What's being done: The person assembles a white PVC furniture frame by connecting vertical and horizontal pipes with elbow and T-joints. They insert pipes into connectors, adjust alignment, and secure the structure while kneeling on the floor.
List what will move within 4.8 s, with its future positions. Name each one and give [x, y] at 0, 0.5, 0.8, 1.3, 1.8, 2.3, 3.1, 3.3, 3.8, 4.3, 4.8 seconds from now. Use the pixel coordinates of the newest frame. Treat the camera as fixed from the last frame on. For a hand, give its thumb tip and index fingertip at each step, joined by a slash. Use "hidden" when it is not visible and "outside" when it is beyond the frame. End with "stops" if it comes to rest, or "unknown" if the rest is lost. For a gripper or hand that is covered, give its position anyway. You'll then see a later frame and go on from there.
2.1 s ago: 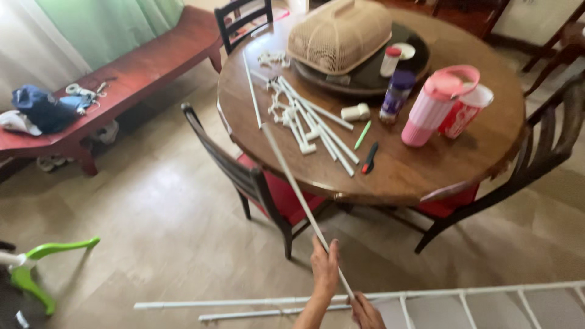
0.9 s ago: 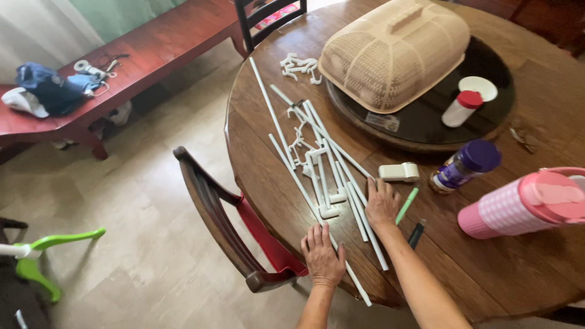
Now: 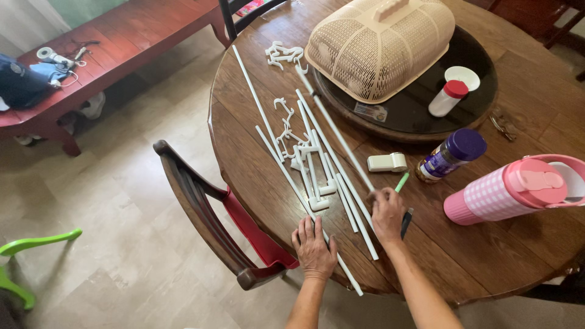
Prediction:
white PVC pipe: [336, 160] [341, 166] [349, 213] [326, 255] outside outside outside outside outside outside outside
white PVC pipe with black tie: [336, 131] [345, 151] [345, 151] [345, 151] [345, 151] [345, 151] [345, 151] [345, 151] hidden hidden hidden
left hand: [333, 237]/[316, 217] [334, 234]/[316, 213] [333, 229]/[313, 209] [344, 281]/[353, 272] outside outside outside outside outside outside outside/[300, 327]
right hand: [373, 199]/[371, 195] [384, 217]/[384, 220] [397, 259]/[386, 267] [369, 316]/outside outside outside outside outside outside outside outside

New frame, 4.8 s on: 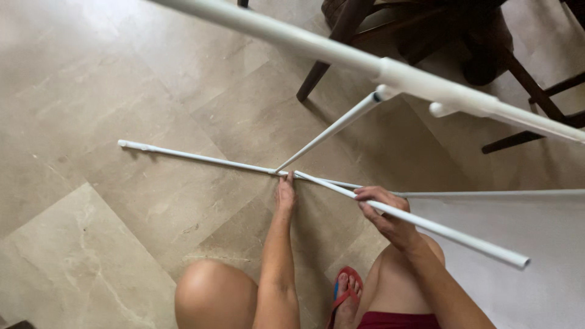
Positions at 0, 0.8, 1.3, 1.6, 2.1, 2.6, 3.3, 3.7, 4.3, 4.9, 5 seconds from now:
white PVC pipe: [398, 213] [373, 227] [358, 241] [370, 235] [362, 236] [379, 162] [379, 167] [409, 191] [394, 191] [383, 186] [386, 185]
white pipe rack with fabric shelves: [448, 201] [448, 201] [448, 201] [448, 201] [448, 201] [448, 201] [448, 201] [448, 201] [513, 231] stops
left hand: [290, 182]/[289, 172] [294, 180]/[292, 170] [293, 177]/[291, 170] [296, 181]/[293, 170] [295, 178]/[294, 173] [293, 179]/[295, 184] [459, 151]/[463, 125] [462, 146]/[469, 145] [460, 137]/[469, 146] [462, 142]/[478, 135] [461, 142]/[476, 135]
right hand: [362, 203]/[359, 198] [339, 209]/[337, 204] [339, 228]/[338, 224] [342, 218]/[340, 215] [335, 220]/[334, 216] [336, 175]/[336, 171] [344, 178]/[345, 163] [409, 224]/[415, 213] [527, 182]/[539, 155] [525, 172]/[555, 148] [531, 167]/[557, 144]

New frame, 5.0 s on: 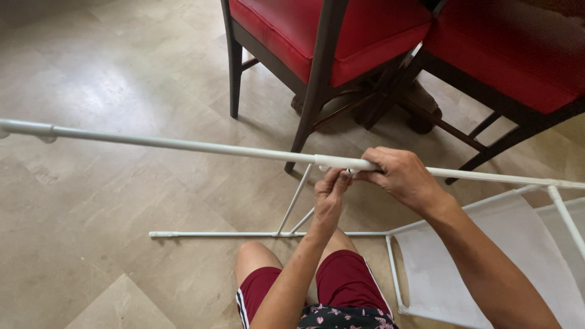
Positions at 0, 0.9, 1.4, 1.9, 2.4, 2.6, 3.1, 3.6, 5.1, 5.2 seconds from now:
white PVC pipe: [320, 204] [328, 199] [334, 193] [333, 195] [332, 194] [334, 191] [327, 197] [331, 196] [338, 177] [338, 177]
white pipe rack with fabric shelves: [430, 221] [432, 220] [434, 221] [430, 217] [430, 216] [432, 218] [432, 217] [431, 219] [443, 217] [444, 217]
left hand: [347, 173]/[354, 168] [348, 171]/[357, 170] [344, 168]/[355, 166] [349, 164]/[353, 158] [349, 163]/[356, 161] [351, 173]/[349, 158] [353, 170]/[351, 163] [349, 168]/[355, 168] [340, 183]/[338, 170] [335, 185]/[333, 175]
right hand: [361, 177]/[367, 166] [357, 174]/[371, 161] [358, 171]/[372, 159] [357, 167]/[370, 155] [356, 170]/[370, 159] [362, 170]/[370, 156] [362, 170]/[363, 157] [361, 175]/[359, 159] [371, 159]/[365, 154] [368, 157]/[364, 151]

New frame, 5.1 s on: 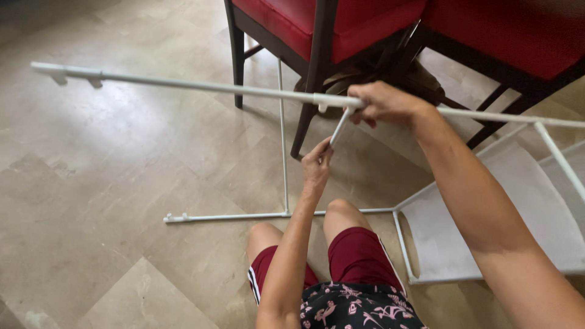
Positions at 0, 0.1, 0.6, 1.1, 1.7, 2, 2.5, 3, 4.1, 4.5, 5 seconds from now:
white PVC pipe: [331, 143] [330, 144] [316, 164] [299, 179] [389, 106] [431, 72] outside outside outside outside outside
white pipe rack with fabric shelves: [434, 181] [435, 181] [433, 181] [449, 184] stops
left hand: [333, 149]/[330, 137] [328, 151]/[326, 142] [315, 169]/[314, 163] [323, 186]/[314, 178] [314, 200]/[311, 202] [378, 201]/[368, 202] [457, 90]/[447, 86] outside outside outside outside
right hand: [358, 118]/[352, 114] [355, 117]/[351, 111] [351, 121]/[354, 111] [357, 221]/[355, 182] [380, 215]/[380, 219] [417, 188]/[404, 181] outside outside outside outside outside

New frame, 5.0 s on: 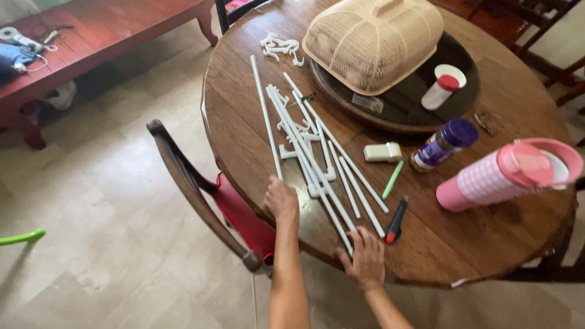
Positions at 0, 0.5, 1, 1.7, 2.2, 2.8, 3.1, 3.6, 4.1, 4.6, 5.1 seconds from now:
white PVC pipe: [309, 171] [302, 178] [300, 182] [300, 182] hidden hidden hidden hidden hidden hidden hidden
white PVC pipe: [314, 162] [315, 170] [325, 183] [325, 183] hidden hidden hidden hidden hidden hidden hidden
white PVC pipe: [268, 123] [285, 199] [319, 245] outside outside outside outside outside outside outside outside
white PVC crossbar pipe: [254, 302] [254, 302] [254, 302] [254, 302] [254, 302] [254, 302] [254, 302] [254, 302] [256, 326] outside outside
left hand: [285, 186]/[279, 185] [315, 270]/[316, 264] [335, 324]/[333, 316] outside outside outside outside [264, 274]/[250, 265] [265, 271]/[266, 262] outside outside
right hand: [338, 249]/[350, 233] [350, 246]/[361, 233] [324, 292]/[330, 268] outside outside outside outside outside outside outside outside

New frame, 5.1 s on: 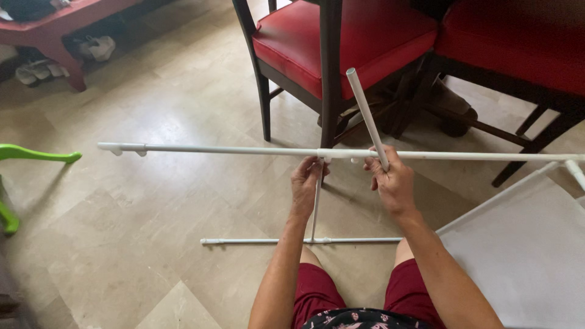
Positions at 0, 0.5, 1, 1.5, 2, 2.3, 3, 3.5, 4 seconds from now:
white PVC pipe: [369, 123] [366, 120] [362, 125] [413, 155] [406, 228] [386, 223] [378, 223] [369, 215] [346, 199]
white PVC crossbar pipe: [317, 199] [320, 196] [324, 195] [327, 198] [321, 190] [318, 187] [321, 181] stops
white pipe rack with fabric shelves: [462, 215] [458, 213] [459, 211] [470, 216] [458, 209] [450, 207] [450, 205] [456, 209] [458, 204]
left hand: [319, 164]/[323, 157] [325, 165]/[327, 155] [325, 165]/[328, 157] [326, 166]/[327, 164] [322, 160]/[324, 156] [320, 159]/[319, 152] [328, 155]/[331, 152] [330, 159]/[333, 156] [331, 160]/[333, 160]
right hand: [365, 157]/[367, 150] [364, 156]/[367, 148] [367, 157]/[371, 148] [391, 177]/[391, 165] [382, 229]/[380, 225] [366, 226]/[363, 223] [359, 226]/[356, 224] [354, 222]/[352, 221] [340, 203]/[341, 202]

